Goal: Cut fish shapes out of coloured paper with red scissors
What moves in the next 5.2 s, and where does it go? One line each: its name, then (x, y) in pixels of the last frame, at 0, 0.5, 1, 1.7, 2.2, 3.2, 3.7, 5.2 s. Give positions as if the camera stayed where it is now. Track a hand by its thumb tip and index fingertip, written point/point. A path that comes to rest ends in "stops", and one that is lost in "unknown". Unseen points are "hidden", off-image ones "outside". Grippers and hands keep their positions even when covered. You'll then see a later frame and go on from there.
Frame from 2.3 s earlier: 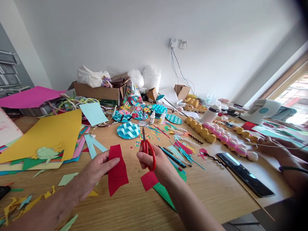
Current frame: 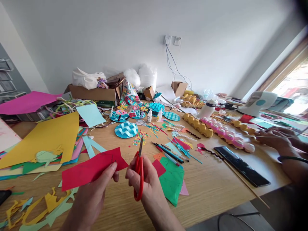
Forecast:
red-handled scissors: (140, 167) (141, 164) (130, 189) (127, 197) (127, 199) (130, 195) stops
long red paper with fish outline: hidden (101, 173) (97, 169) (91, 165) (96, 161) (102, 163) (103, 163) (106, 164)
right hand: (125, 173)/(130, 172) (123, 171)/(134, 165) (122, 189)/(129, 196) (115, 194)/(125, 209) (119, 196)/(126, 213) (126, 192)/(118, 202) (126, 191)/(122, 204) (126, 192)/(126, 209)

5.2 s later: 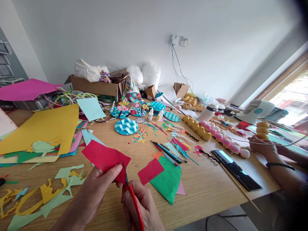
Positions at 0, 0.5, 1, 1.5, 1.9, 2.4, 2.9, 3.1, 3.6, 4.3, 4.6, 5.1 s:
red-handled scissors: (131, 191) (131, 191) (130, 193) (130, 195) (129, 196) (130, 196) (129, 197) (129, 197) (128, 197) (128, 197) (129, 197) (130, 198)
long red paper with fish outline: (107, 158) (109, 160) (109, 161) (109, 163) (109, 162) (110, 165) (110, 164) (110, 165) (109, 165) (110, 166) (111, 169) (112, 171)
left hand: (123, 165)/(119, 174) (125, 168)/(121, 171) (122, 165)/(118, 168) (121, 169)/(117, 175) (120, 166)/(117, 171) (120, 168)/(117, 176) (120, 166)/(117, 170) (121, 167)/(119, 170) (121, 169)/(118, 172) (121, 167)/(118, 168) (122, 168)/(117, 171) (123, 170)/(118, 172)
right hand: (126, 187)/(124, 204) (127, 189)/(122, 206) (126, 190)/(125, 208) (125, 192)/(126, 209) (124, 192)/(125, 211) (124, 192)/(126, 212) (123, 193)/(128, 213) (122, 194)/(126, 214) (120, 196)/(127, 214) (119, 195)/(128, 213) (122, 195)/(125, 213) (126, 198)/(120, 211)

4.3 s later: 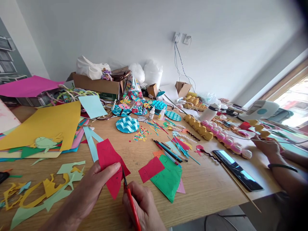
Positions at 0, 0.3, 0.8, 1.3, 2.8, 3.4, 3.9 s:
long red paper with fish outline: (112, 163) (112, 165) (114, 168) (114, 169) (114, 172) stops
left hand: (122, 164)/(119, 165) (123, 165)/(118, 167) (125, 167)/(119, 169) (124, 167)/(120, 169) (125, 168)/(121, 175) (124, 170)/(119, 171) (123, 170)/(123, 170)
right hand: (120, 191)/(129, 209) (123, 191)/(126, 209) (127, 194)/(121, 207) (127, 195)/(120, 209) (128, 193)/(122, 210) (127, 196)/(123, 212) (127, 197)/(121, 213)

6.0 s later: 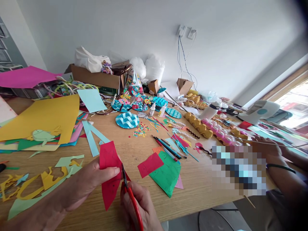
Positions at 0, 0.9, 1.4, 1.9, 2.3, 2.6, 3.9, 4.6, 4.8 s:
red-handled scissors: (128, 191) (129, 192) (129, 193) (136, 193) (148, 184) (142, 152) (146, 146) (121, 196) (121, 195)
long red paper with fish outline: (111, 171) (111, 172) (108, 168) (106, 165) (105, 168) (109, 175) (114, 149) (106, 145) (107, 146)
left hand: (122, 169)/(125, 166) (124, 170)/(126, 173) unknown
right hand: (126, 189)/(124, 206) (125, 190)/(126, 207) (124, 191)/(127, 209) (135, 191)/(133, 206) (142, 180)/(138, 188) (121, 168)/(134, 156) (131, 145)/(137, 145) (109, 186)/(115, 207) (111, 188)/(113, 206)

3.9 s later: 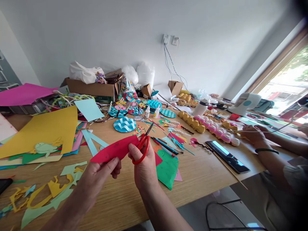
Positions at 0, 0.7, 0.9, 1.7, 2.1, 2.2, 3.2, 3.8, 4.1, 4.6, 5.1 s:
red-handled scissors: (143, 143) (125, 188) (125, 188) (125, 184) (126, 184) (126, 185) (132, 190) (133, 190) (132, 190) (133, 190) (134, 182)
long red paper with fish outline: (116, 150) (108, 147) (109, 147) (110, 146) (112, 148) (112, 148) (121, 152) (122, 154) (123, 154) (123, 154) (121, 148)
left hand: (122, 158)/(121, 164) (114, 155)/(114, 156) (114, 155)/(114, 157) (120, 155)/(118, 156) (119, 155)/(118, 158) (119, 155)/(118, 158) (120, 158)/(119, 166) (121, 160)/(121, 167) (121, 160)/(121, 167) (118, 154)/(117, 162) (118, 152)/(112, 150)
right hand: (130, 143)/(135, 144) (114, 180)/(120, 200) (116, 180)/(119, 199) (121, 177)/(118, 195) (122, 177)/(122, 196) (122, 177)/(122, 196) (121, 188)/(130, 201) (124, 187)/(132, 200) (123, 186)/(132, 201) (123, 186)/(136, 198) (125, 178)/(131, 192)

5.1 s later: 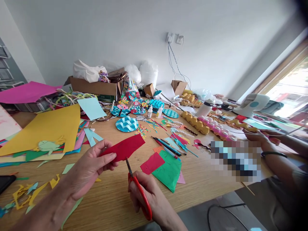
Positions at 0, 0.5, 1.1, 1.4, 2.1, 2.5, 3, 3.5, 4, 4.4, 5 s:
long red paper with fish outline: (123, 148) (121, 159) (120, 165) (121, 165) (120, 166) stops
left hand: (120, 153)/(114, 151) (129, 166)/(129, 150) (129, 158)/(129, 148) (131, 161)/(128, 152) (132, 161)/(130, 159) (133, 160)/(130, 159) (134, 160)/(131, 159) (135, 161)/(133, 161) (135, 161)/(134, 159) (135, 161)/(133, 160) (133, 161)/(132, 161)
right hand: (127, 180)/(132, 194) (132, 180)/(132, 195) (133, 179)/(130, 196) (132, 180)/(130, 196) (132, 182)/(130, 198) (133, 181)/(131, 198) (131, 181)/(131, 196) (133, 182)/(132, 198) (132, 181)/(133, 197) (132, 181)/(133, 198) (128, 184)/(135, 200)

